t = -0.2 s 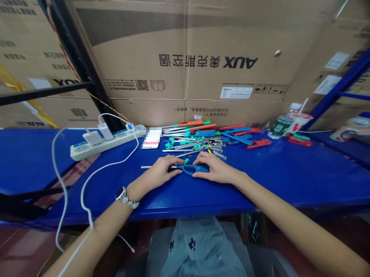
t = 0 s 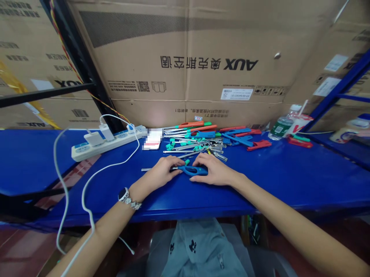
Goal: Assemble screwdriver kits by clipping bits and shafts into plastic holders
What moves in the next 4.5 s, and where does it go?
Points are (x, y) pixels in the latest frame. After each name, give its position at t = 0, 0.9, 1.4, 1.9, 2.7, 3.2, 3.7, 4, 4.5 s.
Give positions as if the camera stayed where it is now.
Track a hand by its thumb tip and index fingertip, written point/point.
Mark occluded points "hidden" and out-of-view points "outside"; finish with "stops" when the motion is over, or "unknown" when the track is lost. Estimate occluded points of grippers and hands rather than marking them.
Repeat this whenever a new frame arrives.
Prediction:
blue handle body with metal shaft: (179, 168) (179, 170) (178, 170) (178, 172) (177, 170) (178, 170) (181, 169) (184, 170) (188, 171)
blue plastic handle cover: (194, 171) (191, 171) (191, 172) (192, 173) (189, 173) (188, 172) (211, 153) (225, 153) (223, 159)
left hand: (181, 170)/(185, 166) (189, 174)/(184, 170) (189, 176)/(186, 171) (189, 177)/(188, 172) (182, 172)/(181, 171) (182, 172)/(179, 172) (181, 172)/(181, 170) (190, 177)/(189, 165) (197, 175)/(197, 167)
right hand: (190, 179)/(192, 170) (188, 178)/(190, 171) (189, 179)/(190, 171) (190, 179)/(189, 172) (189, 175)/(194, 179) (190, 172)/(195, 177) (201, 151)/(202, 155) (220, 138)/(220, 146) (221, 152)/(221, 154)

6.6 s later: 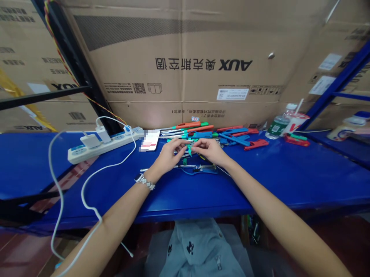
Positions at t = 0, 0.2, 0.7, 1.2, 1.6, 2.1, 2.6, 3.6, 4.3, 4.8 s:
small green plastic trigger: (189, 149) (189, 151) (194, 149) (193, 147) (191, 151) (190, 149) (190, 151) (191, 150) (190, 158) (190, 160)
left hand: (187, 148)/(191, 146) (188, 151)/(192, 148) (195, 156)/(196, 145) (191, 149)/(192, 149) (195, 154)/(191, 157) (192, 149)/(189, 148) (194, 154)/(195, 151) (192, 149)/(183, 151) (190, 163)/(191, 157) (189, 162)/(193, 156)
right hand: (189, 149)/(193, 149) (189, 148)/(194, 149) (194, 147)/(197, 146) (191, 149)/(191, 146) (189, 147)/(188, 146) (189, 153)/(187, 146) (187, 154)/(196, 154) (189, 155)/(191, 151) (192, 159)/(191, 156) (191, 155)/(195, 165)

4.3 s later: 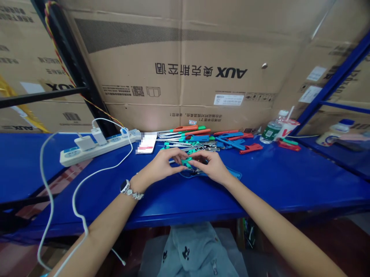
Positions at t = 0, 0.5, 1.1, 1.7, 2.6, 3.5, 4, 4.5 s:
small green plastic trigger: (187, 162) (187, 163) (186, 167) (188, 171) (188, 172) (189, 172) stops
left hand: (187, 166)/(188, 160) (186, 165)/(190, 159) (187, 170)/(188, 166) (189, 174)/(190, 170) (184, 170)/(184, 172) (186, 168)/(185, 171) (187, 169)/(186, 171) (185, 171)/(187, 171)
right hand: (189, 162)/(188, 159) (188, 158)/(192, 168) (195, 166)/(196, 165) (194, 169)/(196, 168) (194, 169)/(196, 169) (194, 169)/(195, 170) (195, 169)/(194, 171) (189, 173)/(191, 172)

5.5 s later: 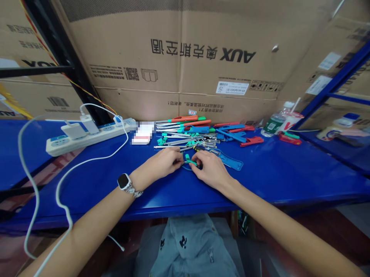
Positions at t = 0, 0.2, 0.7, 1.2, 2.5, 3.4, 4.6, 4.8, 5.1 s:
blue handle body with metal shaft: (184, 163) (184, 163) (185, 163) (183, 163) (179, 161) (181, 162) (181, 162) (174, 161) (172, 160)
blue plastic handle cover: (231, 162) (231, 162) (231, 162) (231, 162) (231, 162) (231, 152) (214, 145) (198, 159) (191, 162)
left hand: (182, 161)/(181, 166) (182, 162)/(182, 166) (182, 161)/(182, 166) (186, 164)/(187, 164) (166, 164)/(181, 161) (215, 146)/(220, 142) (190, 144)/(194, 145) (172, 161)/(184, 153) (167, 164)/(178, 156)
right hand: (191, 164)/(193, 163) (192, 163)/(193, 164) (192, 164)/(193, 168) (192, 165)/(193, 168) (190, 161)/(188, 160) (219, 155)/(220, 151) (197, 148)/(192, 149) (193, 162)/(190, 155) (191, 167)/(190, 159)

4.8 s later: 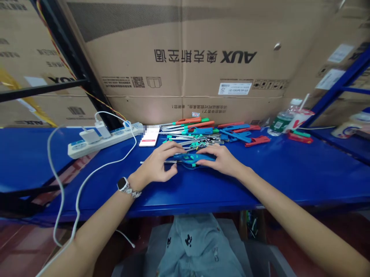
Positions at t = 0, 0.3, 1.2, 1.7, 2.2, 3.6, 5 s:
blue handle body with metal shaft: (178, 162) (177, 161) (181, 162) (182, 162) stops
left hand: (176, 161)/(187, 154) (171, 164)/(182, 157) (192, 169)/(192, 158) (193, 169)/(191, 160) (194, 169)/(191, 160) (194, 168)/(197, 160) (193, 168)/(194, 160)
right hand: (196, 162)/(194, 156) (195, 167)/(194, 160) (195, 167)/(194, 161) (196, 166)/(193, 160) (198, 166)/(195, 160) (202, 166)/(201, 161) (207, 168)/(204, 160)

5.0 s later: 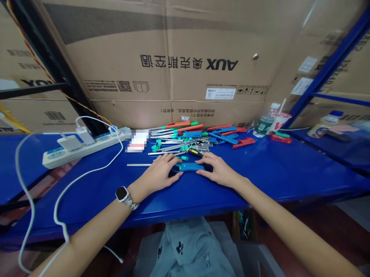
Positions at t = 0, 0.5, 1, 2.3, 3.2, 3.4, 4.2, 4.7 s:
blue handle body with metal shaft: (175, 167) (174, 167) (174, 167) (170, 162) (177, 148) (173, 145) (183, 144) (182, 149)
blue plastic handle cover: (190, 167) (189, 167) (189, 168) (180, 163) (187, 153) (178, 151) (176, 150) (175, 154)
left hand: (182, 173)/(183, 164) (182, 173)/(182, 163) (182, 173)/(181, 164) (167, 161)/(170, 163) (168, 150)/(165, 147) (185, 144)/(181, 154) (182, 149)/(179, 155) (179, 154)/(179, 156)
right hand: (196, 172)/(193, 164) (196, 171)/(194, 164) (192, 170)/(195, 166) (179, 165)/(180, 165) (186, 156)/(183, 157) (179, 151)/(176, 154) (186, 130)/(189, 138) (181, 141)/(186, 146)

